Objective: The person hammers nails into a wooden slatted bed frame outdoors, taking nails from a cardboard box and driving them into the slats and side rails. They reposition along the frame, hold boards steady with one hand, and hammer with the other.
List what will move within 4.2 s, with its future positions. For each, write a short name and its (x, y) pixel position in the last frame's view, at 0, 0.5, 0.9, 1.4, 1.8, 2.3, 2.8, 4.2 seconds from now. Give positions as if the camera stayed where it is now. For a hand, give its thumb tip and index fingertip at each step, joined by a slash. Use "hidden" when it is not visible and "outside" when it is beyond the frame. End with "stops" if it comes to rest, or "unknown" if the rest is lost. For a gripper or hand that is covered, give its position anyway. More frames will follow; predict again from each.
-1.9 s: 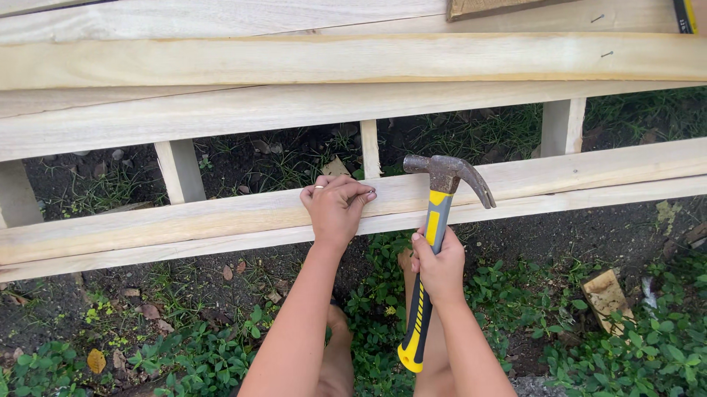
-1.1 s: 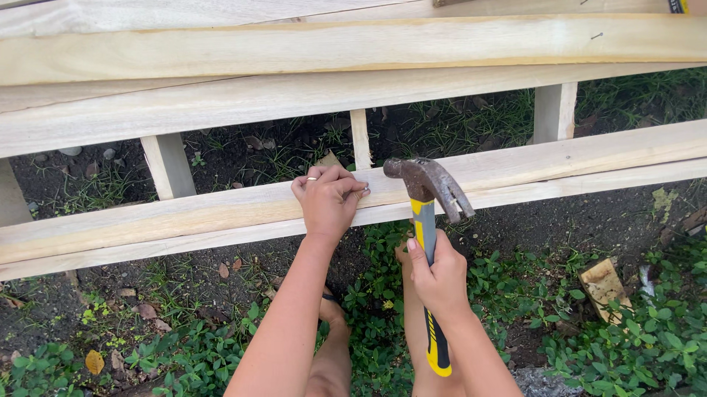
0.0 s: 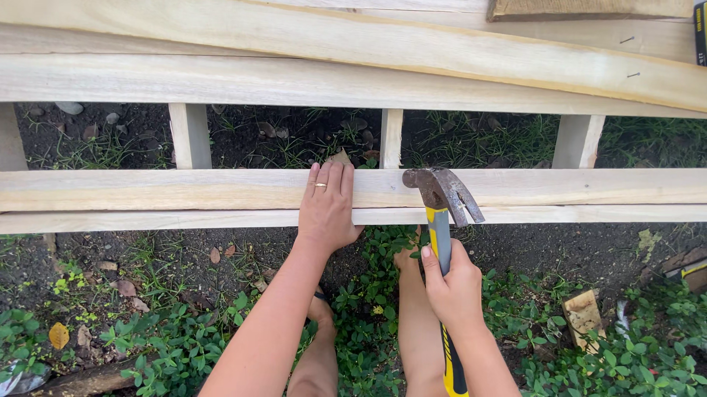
yellow and black claw hammer: (441, 237) (458, 213) (424, 158) (419, 151) (433, 116) (433, 135) (421, 163) (448, 218)
left hand: (362, 221)/(347, 163) (359, 219)/(350, 164) (349, 231)/(305, 155) (328, 218)/(309, 161) (330, 216)/(310, 162) (330, 218)/(310, 165) (362, 225)/(341, 162) (382, 189)/(381, 183)
right hand: (425, 249)/(434, 252) (443, 215)/(456, 211) (412, 159)/(419, 171) (405, 160)/(417, 166) (405, 137)/(424, 146) (407, 139)/(422, 147) (413, 169)/(426, 175) (430, 223)/(435, 223)

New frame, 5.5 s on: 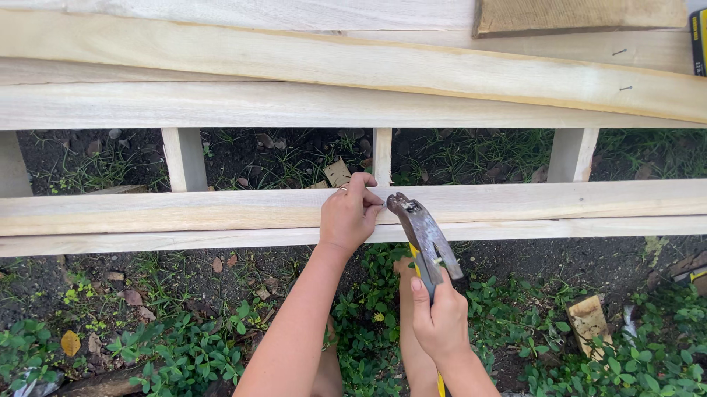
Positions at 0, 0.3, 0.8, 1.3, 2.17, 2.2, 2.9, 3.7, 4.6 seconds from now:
yellow and black claw hammer: (428, 268) (429, 254) (425, 172) (432, 151) (427, 167) (429, 170) (487, 219) (465, 261) (413, 204)
small steel nail: (384, 205) (372, 192) stops
left hand: (377, 206)/(372, 185) (361, 203)/(353, 182) (355, 214)/(333, 182) (343, 212)/(334, 182) (338, 199)/(329, 173) (337, 197)/(329, 172) (330, 197)/(323, 166) stops
right hand: (415, 280)/(419, 267) (415, 259)/(424, 256) (412, 173)/(422, 187) (420, 148)/(435, 172) (421, 176)/(438, 181) (423, 180)/(439, 184) (468, 240)/(468, 223) (453, 262)/(453, 248) (415, 229)/(428, 230)

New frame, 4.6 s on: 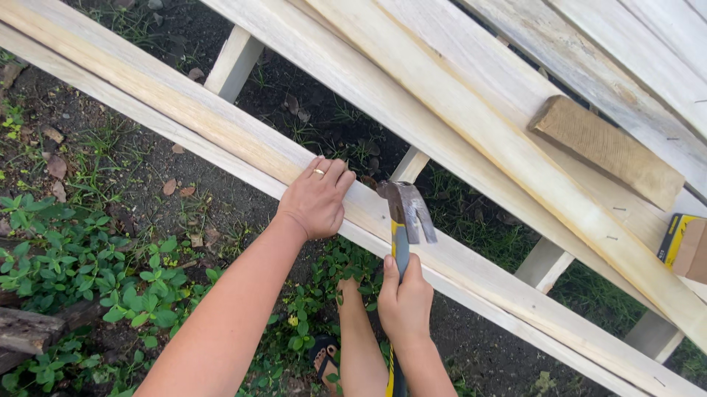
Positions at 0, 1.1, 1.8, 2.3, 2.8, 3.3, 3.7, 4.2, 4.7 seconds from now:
yellow and black claw hammer: (401, 254) (446, 285) (479, 288) (548, 369) (571, 393) (431, 203) (341, 154) (338, 207) (320, 204)
cardboard box of nails: (686, 245) (686, 245) (686, 245) (686, 245) (673, 248) outside outside outside outside
left hand: (339, 205)/(348, 179) (341, 211)/(347, 179) (357, 247)/(340, 225) (489, 265)/(475, 249) (656, 267)/(663, 274) (421, 19)/(431, 20) outside (356, 12)/(361, 7) outside
right hand: (393, 276)/(400, 284) (433, 286)/(430, 298) (465, 281)/(457, 288) (535, 357)/(524, 361) (559, 373)/(549, 377) (408, 189)/(407, 199) (315, 141)/(316, 152) (317, 190)/(317, 200) (295, 189)/(296, 199)

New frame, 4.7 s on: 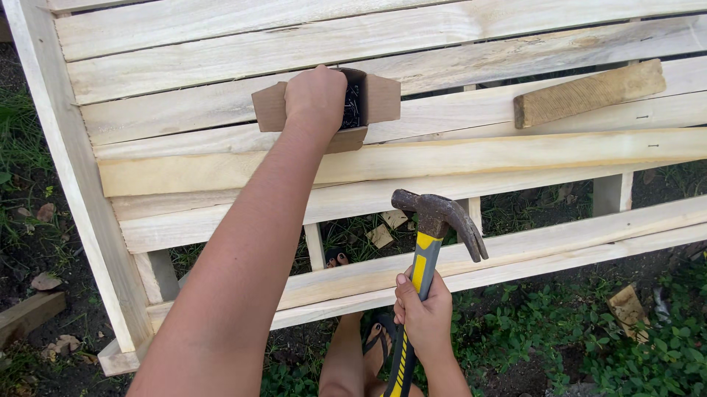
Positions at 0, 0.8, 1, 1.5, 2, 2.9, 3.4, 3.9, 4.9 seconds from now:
yellow and black claw hammer: (422, 271) (413, 273) (395, 282) (376, 253) (363, 235) (339, 239) (346, 244) (383, 282) (386, 287)
small steel nail: hidden (300, 241) (292, 268) (286, 261) (289, 261) (265, 269) (263, 271) (295, 278) (318, 273)
left hand: (326, 105)/(330, 99) (291, 240)/(296, 237) (286, 266)/(290, 263) (280, 262)/(280, 259) (289, 266)/(288, 260) (262, 274)/(260, 269) (261, 278)/(258, 271) (291, 283)/(294, 266) (316, 273)/(316, 273)
right hand: (400, 275)/(404, 279) (396, 282)/(400, 286) (389, 282)/(389, 296) (358, 246)/(367, 254) (345, 234)/(362, 243) (320, 244)/(332, 244) (327, 242)/(342, 248) (378, 280)/(377, 286) (381, 282)/(379, 286)

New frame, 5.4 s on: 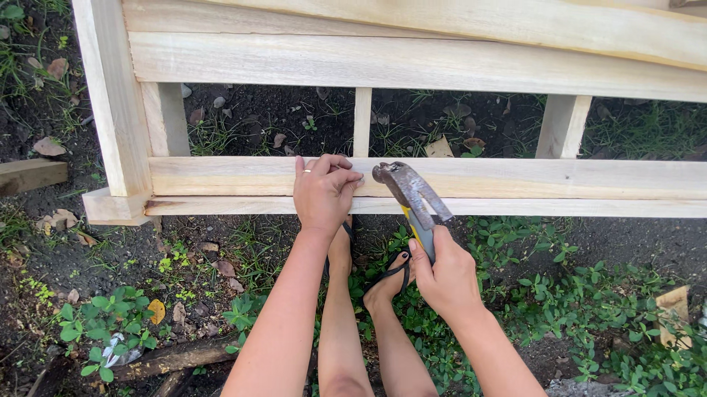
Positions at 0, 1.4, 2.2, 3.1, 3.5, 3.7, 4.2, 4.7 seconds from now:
yellow and black claw hammer: (423, 232) (411, 236) (427, 232) (411, 216) (426, 215) (408, 222) stops
left hand: (360, 182)/(359, 180) (331, 180)/(320, 154) (332, 179)/(324, 152) (333, 181)/(326, 153) (331, 181)/(324, 155) (333, 182)/(326, 154) stops
right hand: (415, 244)/(426, 235) (406, 245)/(413, 236) (411, 244)/(422, 229) (404, 237)/(416, 234) (411, 229)/(421, 225) (407, 243)/(419, 231) (399, 240)/(410, 236) (397, 225)/(409, 226)

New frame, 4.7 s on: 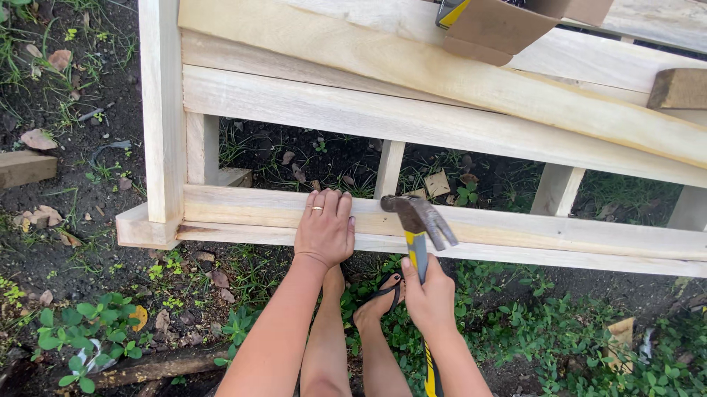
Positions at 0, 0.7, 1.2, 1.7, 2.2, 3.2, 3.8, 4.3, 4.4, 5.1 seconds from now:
yellow and black claw hammer: (418, 256) (523, 167) (536, 149) (540, 136) (553, 128) (290, 217) (297, 175) (297, 161) (294, 160) (267, 146)
small steel nail: hidden hidden hidden hidden (534, 30) (271, 240) (213, 201) (186, 175) (187, 175) (183, 167)
left hand: (353, 220)/(347, 194) (481, 48)/(516, 9) (452, 39)/(453, 44) (461, 39)/(462, 41) (520, 41)/(511, 38) (264, 238)/(274, 232) (208, 204)/(207, 206) (186, 177)/(189, 179) (186, 176)/(190, 179) (188, 171)/(182, 171)
right hand: (407, 262)/(416, 262) (495, 158)/(495, 169) (513, 139)/(510, 152) (514, 130)/(511, 144) (513, 121)/(520, 130) (265, 224)/(277, 223) (282, 193)/(296, 190) (289, 182)/(300, 178) (287, 181)/(298, 176) (260, 164)/(281, 162)

